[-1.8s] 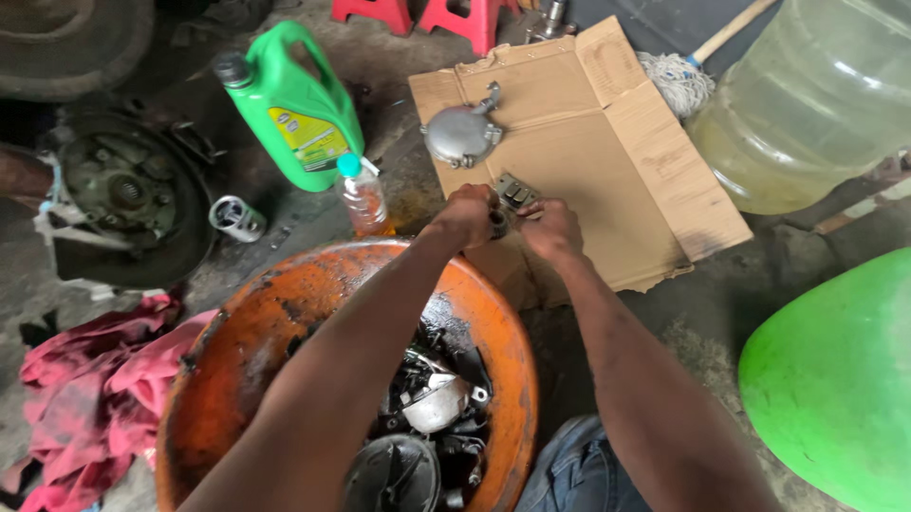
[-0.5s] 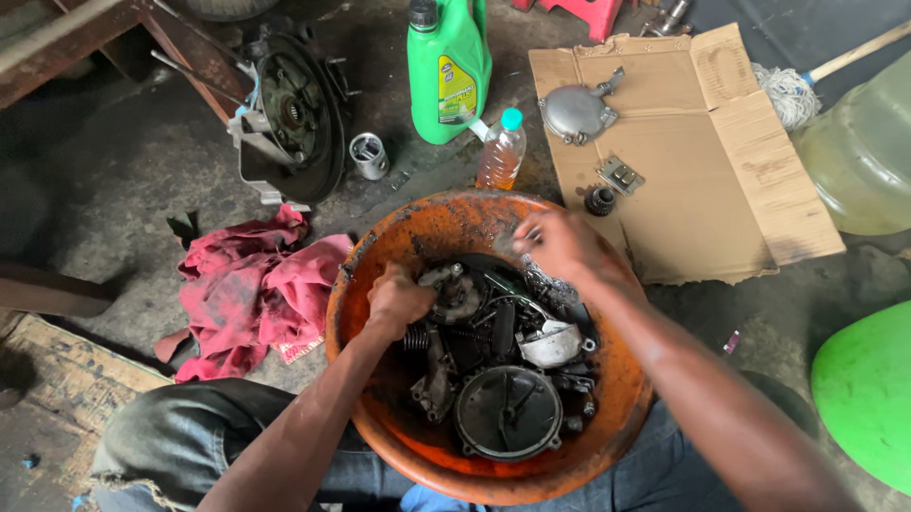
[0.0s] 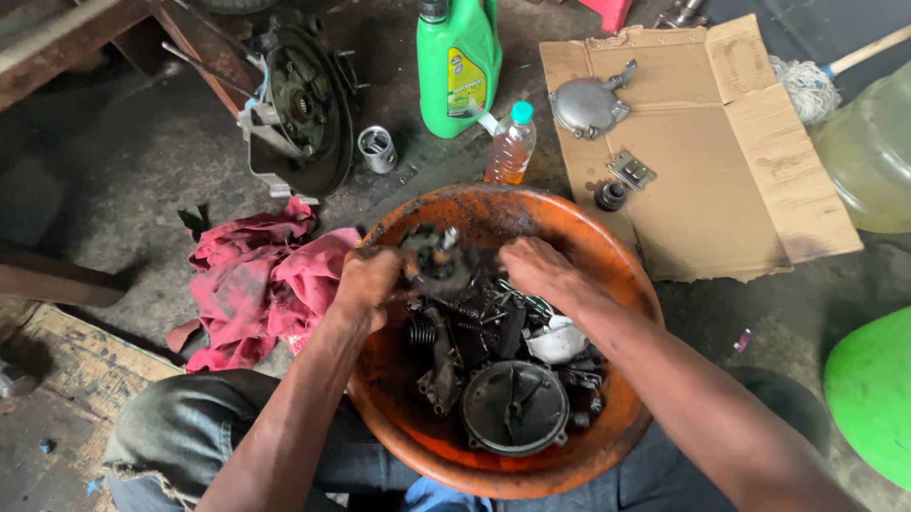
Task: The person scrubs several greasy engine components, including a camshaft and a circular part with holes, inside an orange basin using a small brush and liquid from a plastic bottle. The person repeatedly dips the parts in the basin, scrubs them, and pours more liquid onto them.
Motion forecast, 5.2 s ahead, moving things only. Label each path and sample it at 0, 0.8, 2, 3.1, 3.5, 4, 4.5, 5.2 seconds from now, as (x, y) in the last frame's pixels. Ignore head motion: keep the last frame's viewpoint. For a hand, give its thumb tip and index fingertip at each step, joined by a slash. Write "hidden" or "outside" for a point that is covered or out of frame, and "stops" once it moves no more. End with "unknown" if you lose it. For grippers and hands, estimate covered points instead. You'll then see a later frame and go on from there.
round metal clutch housing with holes: (438, 262) (462, 284) (485, 291) (465, 275) (466, 277) (476, 289) (469, 285) (453, 291)
small cleaning brush: (494, 262) (519, 275) (525, 251) (485, 246) (448, 299) (523, 262) (511, 257) (458, 266)
left hand: (413, 258)/(411, 262) (420, 261)/(457, 249) (495, 330)/(462, 248) (401, 207)/(486, 246) (370, 213)/(464, 228) (457, 268)/(420, 264) (462, 292)/(436, 269) (451, 309)/(447, 262)
right hand: (523, 267)/(504, 261) (522, 280)/(526, 276) (537, 253)/(531, 238) (487, 250)/(493, 239) (452, 305)/(454, 292) (521, 266)/(521, 256) (511, 263)/(512, 251) (463, 283)/(463, 268)

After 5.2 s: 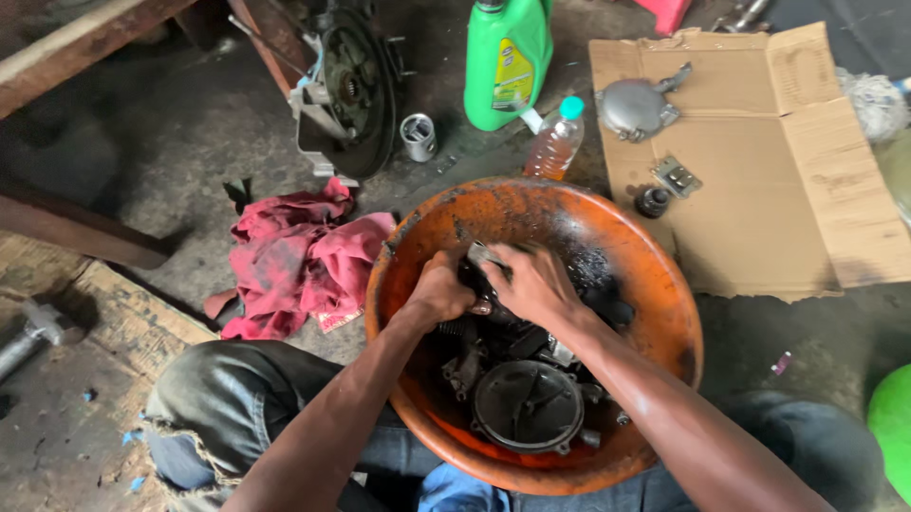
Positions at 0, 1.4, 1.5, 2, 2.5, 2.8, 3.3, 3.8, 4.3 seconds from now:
round metal clutch housing with holes: (477, 280) (502, 288) (493, 293) (492, 291) (493, 289) (505, 289) (498, 270) (501, 268) (489, 283)
small cleaning brush: (484, 256) (525, 236) (484, 281) (496, 285) (493, 289) (539, 238) (528, 240) (523, 251) (509, 253)
left hand: (474, 298)/(473, 252) (461, 277)/(466, 265) (470, 260)/(479, 269) (475, 250)/(497, 267) (482, 231)/(497, 271) (479, 237)/(495, 270) (504, 297)/(500, 256) (507, 299)/(498, 262) (465, 270)/(468, 256)
right hand: (488, 273)/(489, 259) (533, 248)/(519, 237) (511, 276)/(486, 268) (521, 279)/(490, 279) (532, 278)/(500, 279) (554, 248)/(532, 231) (531, 248)/(521, 236) (536, 263)/(510, 245) (515, 269)/(518, 262)

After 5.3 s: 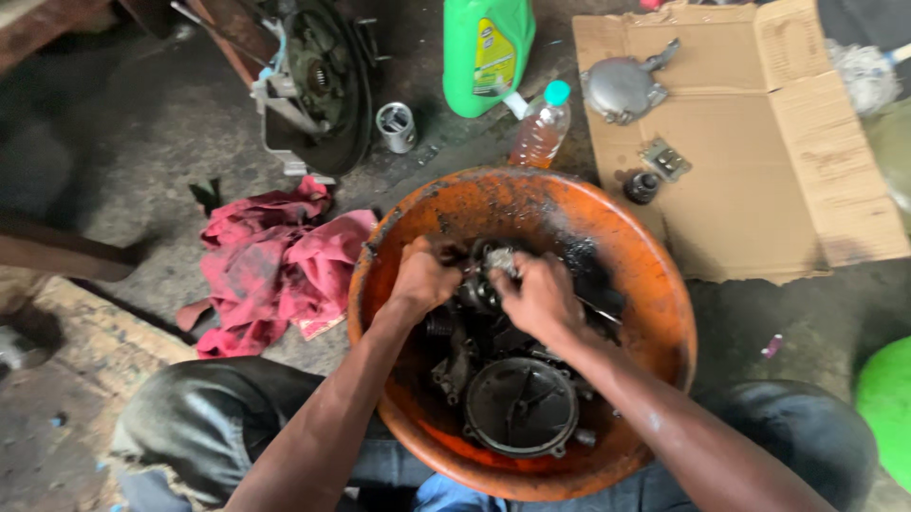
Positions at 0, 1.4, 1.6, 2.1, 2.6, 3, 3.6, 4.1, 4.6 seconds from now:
round metal clutch housing with holes: (484, 277) (497, 265) (495, 267) (496, 264) (505, 266) (510, 271) (487, 247) (495, 255) (484, 253)
small cleaning brush: (501, 263) (508, 267) (500, 290) (505, 280) (535, 227) (532, 239) (518, 259) (519, 256) (540, 220)
left hand: (460, 265)/(464, 248) (486, 310)/(467, 255) (481, 311)/(467, 251) (485, 308)/(472, 243) (486, 315)/(481, 237) (500, 310)/(502, 225) (508, 297)/(465, 202) (514, 304)/(478, 211) (496, 305)/(465, 206)
right hand: (493, 278)/(501, 266) (499, 278)/(509, 269) (501, 289)/(504, 275) (499, 291)/(506, 282) (543, 243)/(538, 225) (536, 250)/(535, 240) (546, 272)/(510, 249) (552, 262)/(526, 249) (568, 238)/(548, 219)

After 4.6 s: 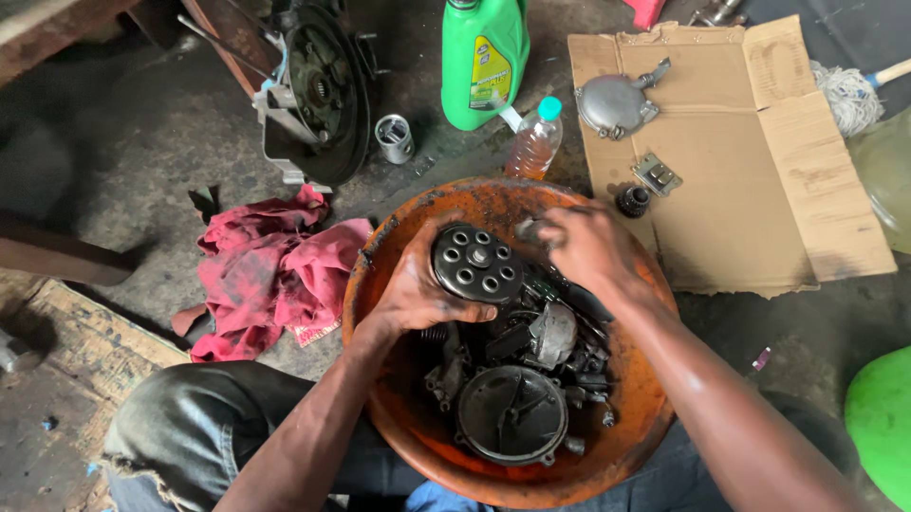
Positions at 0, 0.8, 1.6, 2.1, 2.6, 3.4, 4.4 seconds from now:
small cleaning brush: (532, 230) (496, 275) (489, 285) (533, 258) (522, 259) (479, 288) hidden
left hand: (489, 314)/(459, 216) (481, 311)/(449, 208) (489, 311)/(462, 217) (472, 290)/(450, 217) (465, 267)/(457, 224) (463, 258)/(448, 215) (409, 233)/(460, 233)
right hand: (560, 248)/(540, 229) (511, 279)/(517, 272) (511, 287)/(515, 275) (538, 272)/(538, 261) (540, 269)/(520, 251) (519, 301)/(489, 275) (523, 276)/(523, 265)

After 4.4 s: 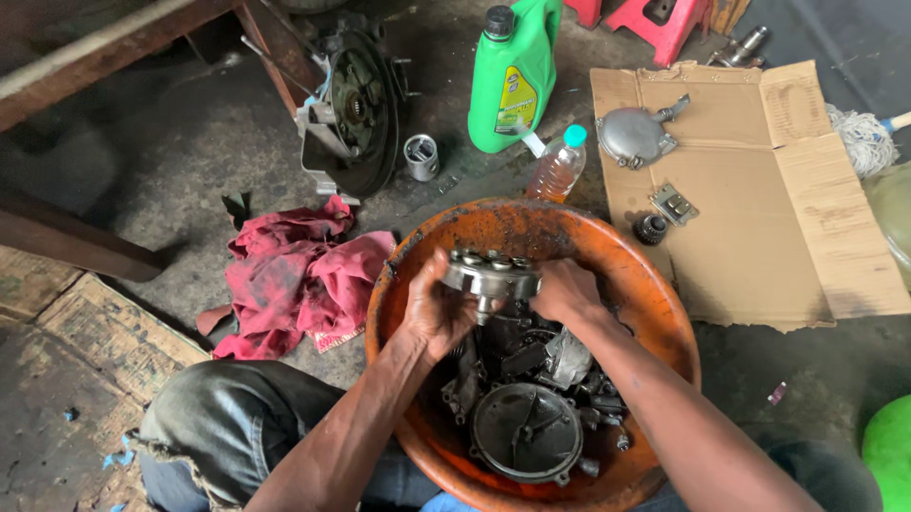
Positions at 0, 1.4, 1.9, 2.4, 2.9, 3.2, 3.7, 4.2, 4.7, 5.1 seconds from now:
round metal clutch housing with holes: (488, 276) (486, 281) (483, 286) (466, 268) (462, 267) (456, 269) (459, 267) (456, 267) (476, 273) (474, 279)
small cleaning brush: hidden (484, 287) (519, 310) (531, 285) (499, 294) (488, 284) (524, 278) (533, 279) (545, 264) (517, 295)
left hand: (437, 246)/(483, 249) (468, 245)/(509, 267) (453, 242)/(495, 268) (412, 233)/(480, 245) (413, 237)/(473, 250) (409, 240)/(470, 250) (406, 239)/(478, 250) (402, 241)/(490, 250) (426, 240)/(485, 240) (437, 241)/(483, 243)
right hand: (539, 294)/(540, 283) (503, 317)/(500, 291) (530, 321)/(528, 305) (538, 295)/(532, 283) (510, 304)/(510, 284) (503, 299)/(508, 296) (531, 291)/(522, 274) (541, 300)/(537, 286) (559, 270)/(551, 251) (508, 298)/(516, 284)

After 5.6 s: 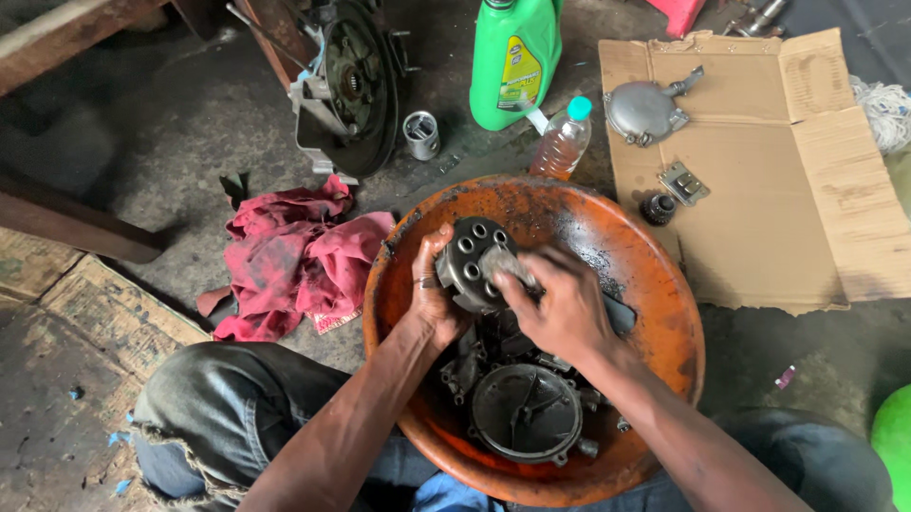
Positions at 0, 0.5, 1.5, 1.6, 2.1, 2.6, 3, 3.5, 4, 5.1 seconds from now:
round metal clutch housing with holes: (478, 262) (481, 262) (478, 266) (480, 264) (481, 267) (472, 259) (472, 263) (486, 272) (486, 273) (493, 283)
small cleaning brush: (505, 267) (558, 249) (488, 290) (466, 300) (492, 286) (488, 290) (507, 291) (484, 267) (493, 280) (497, 266)
left hand: (439, 229)/(480, 231) (414, 218)/(502, 229) (445, 233)/(486, 236) (447, 231)/(487, 238) (445, 239)/(482, 238) (429, 237)/(474, 230) (427, 242)/(473, 235) (451, 247)/(487, 243) (452, 238)/(494, 241) (462, 245)/(499, 248)
right hand: (507, 282)/(518, 265) (551, 256)/(558, 243) (524, 287)/(484, 278) (509, 297)/(477, 286) (523, 292)/(495, 279) (525, 310)/(495, 283) (535, 309)/(507, 284) (494, 283)/(505, 260) (498, 292)/(497, 265) (525, 294)/(489, 282)

